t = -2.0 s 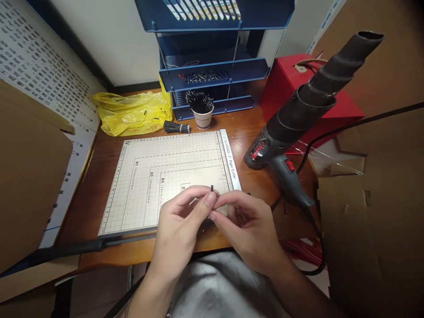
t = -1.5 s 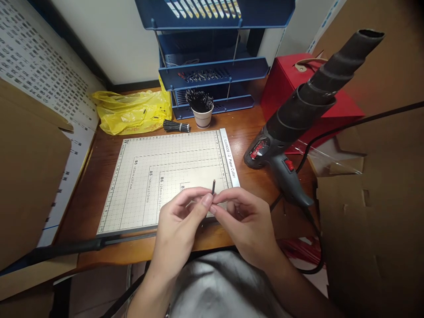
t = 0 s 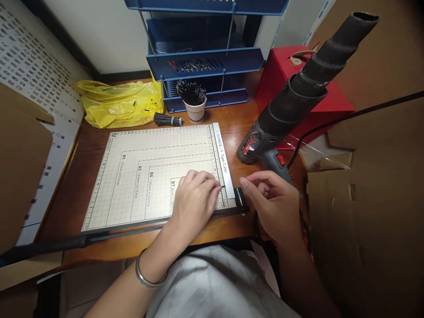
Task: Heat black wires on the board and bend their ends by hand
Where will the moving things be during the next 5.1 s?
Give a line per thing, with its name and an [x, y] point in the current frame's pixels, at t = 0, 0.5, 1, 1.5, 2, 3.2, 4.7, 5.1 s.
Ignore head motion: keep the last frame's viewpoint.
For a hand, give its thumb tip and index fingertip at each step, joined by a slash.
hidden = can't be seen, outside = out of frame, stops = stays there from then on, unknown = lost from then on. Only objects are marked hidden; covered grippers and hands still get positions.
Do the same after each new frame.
short black wire: [217, 186] [212, 189] [211, 188] [213, 187] [213, 188] [206, 203] [205, 188] [216, 186]
left hand: [218, 186]/[219, 190] [216, 190]/[216, 186] [204, 190]/[205, 193] [206, 189]/[208, 192] [207, 188]/[208, 192] [198, 206]/[204, 206] [198, 197]/[197, 182] [226, 213]/[216, 183]
right hand: [243, 180]/[245, 183] [263, 171]/[263, 171] [273, 171]/[280, 154] [277, 171]/[281, 154] [221, 198]/[213, 187] [210, 203]/[211, 208] [217, 188]/[214, 185] [243, 179]/[238, 177]

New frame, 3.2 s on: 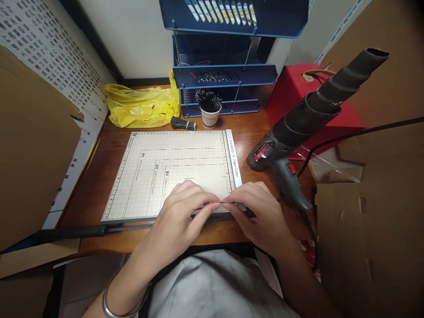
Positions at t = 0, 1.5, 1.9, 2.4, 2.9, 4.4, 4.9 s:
short black wire: [220, 203] [216, 190] [228, 189] hidden hidden hidden [217, 189]
left hand: [215, 204]/[219, 205] [211, 197]/[211, 183] [237, 215]/[229, 186] [245, 214]/[233, 185] [245, 212]/[235, 184] [226, 203]/[219, 185] [196, 206]/[189, 183]
right hand: [225, 203]/[226, 208] [228, 191]/[225, 187] [256, 184]/[251, 181] [280, 179]/[279, 174] [284, 179]/[291, 163] unknown

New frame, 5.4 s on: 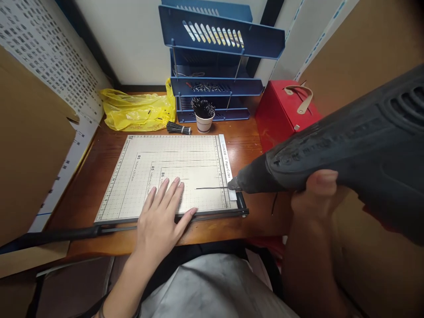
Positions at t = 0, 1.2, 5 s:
black heat gun: hidden [337, 143] [334, 134]
short black wire: [211, 188] [211, 188] [203, 177]
left hand: [192, 207]/[186, 182] [192, 208]/[184, 183] [194, 204]/[195, 185]

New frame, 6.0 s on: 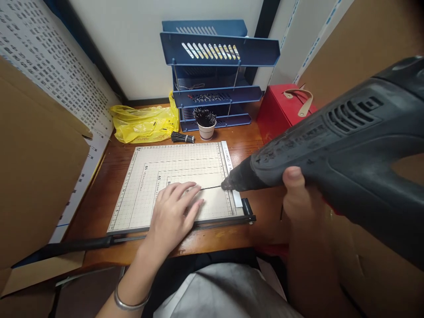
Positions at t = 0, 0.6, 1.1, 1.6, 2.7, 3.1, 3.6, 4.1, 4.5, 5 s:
black heat gun: [328, 146] [339, 151] [252, 149] [263, 143] [281, 136] stops
short black wire: [209, 188] [208, 177] [206, 177] [206, 177] [214, 198] [213, 208] [205, 216] [198, 182] [222, 170] [223, 140]
left hand: [199, 200]/[200, 190] [199, 192]/[198, 180] unknown
right hand: [289, 164]/[298, 142] [350, 149]/[312, 135] [277, 138]/[247, 147] [278, 143]/[252, 133] [253, 163]/[226, 166] [213, 205]/[203, 197] [201, 212]/[207, 176] [214, 183]/[226, 164] [219, 179]/[213, 180] [219, 144]/[217, 149]

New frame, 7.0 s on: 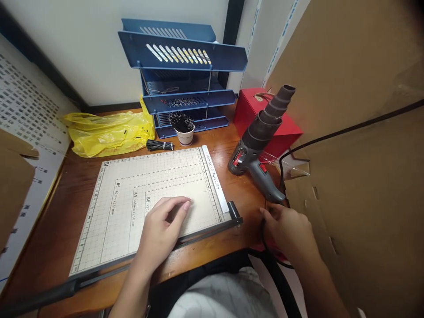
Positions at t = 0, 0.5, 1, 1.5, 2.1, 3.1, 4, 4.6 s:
short black wire: [264, 207] [258, 206] [241, 199] [203, 217] [197, 236] [204, 212] [187, 238] [184, 242]
small black heat-shrink sleeve: hidden hidden hidden hidden hidden [152, 157] [174, 242] [172, 244]
left hand: [189, 205]/[191, 204] [189, 205]/[191, 204] [189, 206]/[192, 204] [202, 227]/[214, 233] [140, 166]/[141, 169] [146, 150]/[149, 152] [172, 237]/[174, 241] [167, 243]/[169, 246]
right hand: [263, 209]/[265, 214] [264, 207]/[262, 212] [244, 199]/[244, 205] [201, 208]/[203, 213] [185, 226]/[194, 229] [202, 213]/[202, 224] [187, 238]/[181, 250] [185, 242]/[176, 254]

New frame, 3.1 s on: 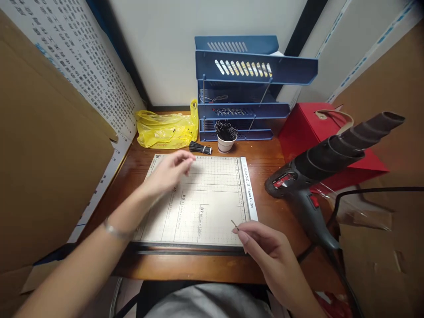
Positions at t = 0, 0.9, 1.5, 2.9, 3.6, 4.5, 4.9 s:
short black wire: [239, 232] [222, 255] [219, 258] [213, 256] [232, 220] [238, 225] [240, 218]
small black heat-shrink sleeve: [194, 160] [209, 254] [208, 256] [208, 254] [238, 215] [245, 223] [245, 218]
left hand: [191, 153]/[192, 154] [209, 249]/[208, 252] [204, 254]/[204, 256] [203, 249]/[207, 236] [231, 223]/[233, 226] [236, 228]/[237, 229] [236, 219]/[235, 222]
right hand: [238, 233]/[233, 243] [223, 255]/[214, 265] [220, 259]/[209, 267] [218, 254]/[214, 275] [251, 233]/[246, 228] [271, 228]/[269, 212] [315, 215]/[325, 201]

